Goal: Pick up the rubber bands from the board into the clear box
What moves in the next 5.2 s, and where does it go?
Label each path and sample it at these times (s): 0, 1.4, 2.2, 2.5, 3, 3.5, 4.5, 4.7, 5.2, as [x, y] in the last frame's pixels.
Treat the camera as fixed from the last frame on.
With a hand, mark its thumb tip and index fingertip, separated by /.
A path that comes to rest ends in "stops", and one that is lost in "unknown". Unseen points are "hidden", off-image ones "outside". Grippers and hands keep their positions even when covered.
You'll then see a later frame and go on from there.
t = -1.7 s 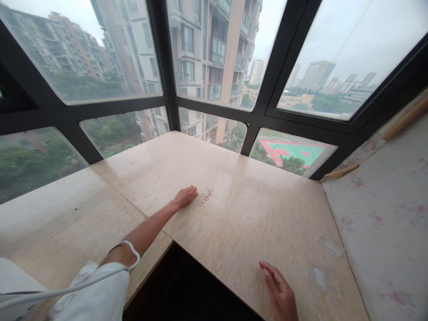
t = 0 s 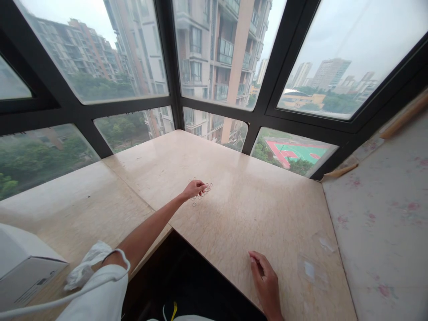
left hand: [207, 187]/[206, 190] [207, 192]/[208, 191] [204, 185]/[206, 184] [215, 193]/[216, 191] [214, 177]/[214, 176] [197, 186]/[197, 184] [206, 192]/[208, 191] [204, 190]/[204, 191] [219, 181]/[220, 178]

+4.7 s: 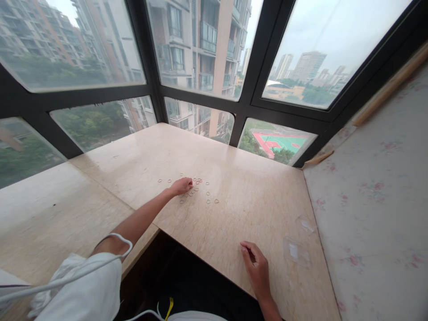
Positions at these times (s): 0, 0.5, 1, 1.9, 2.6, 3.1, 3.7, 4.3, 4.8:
yellow rubber band: [217, 201] [217, 201] [218, 200] [202, 226] stops
thin dark rubber band: hidden hidden hidden hidden [204, 183] [204, 183] [205, 182] [219, 176] [230, 171]
left hand: [192, 187]/[192, 188] [207, 176]/[208, 172] [217, 202]/[219, 202] [205, 182]/[208, 178] [200, 176]/[200, 177] [197, 170]/[197, 168] [206, 182]/[205, 182] [209, 181]/[210, 175] [191, 181]/[191, 179]

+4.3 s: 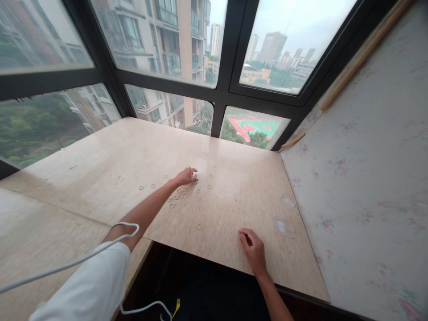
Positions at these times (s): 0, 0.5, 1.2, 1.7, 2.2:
thin dark rubber band: [207, 172] [217, 164] stops
green rubber band: [171, 201] [168, 202] [165, 204] [149, 203] [149, 203]
left hand: [197, 178]/[197, 172] [178, 181]/[177, 179] [165, 203]/[162, 197] [142, 206]/[145, 197] [200, 221]/[204, 213]

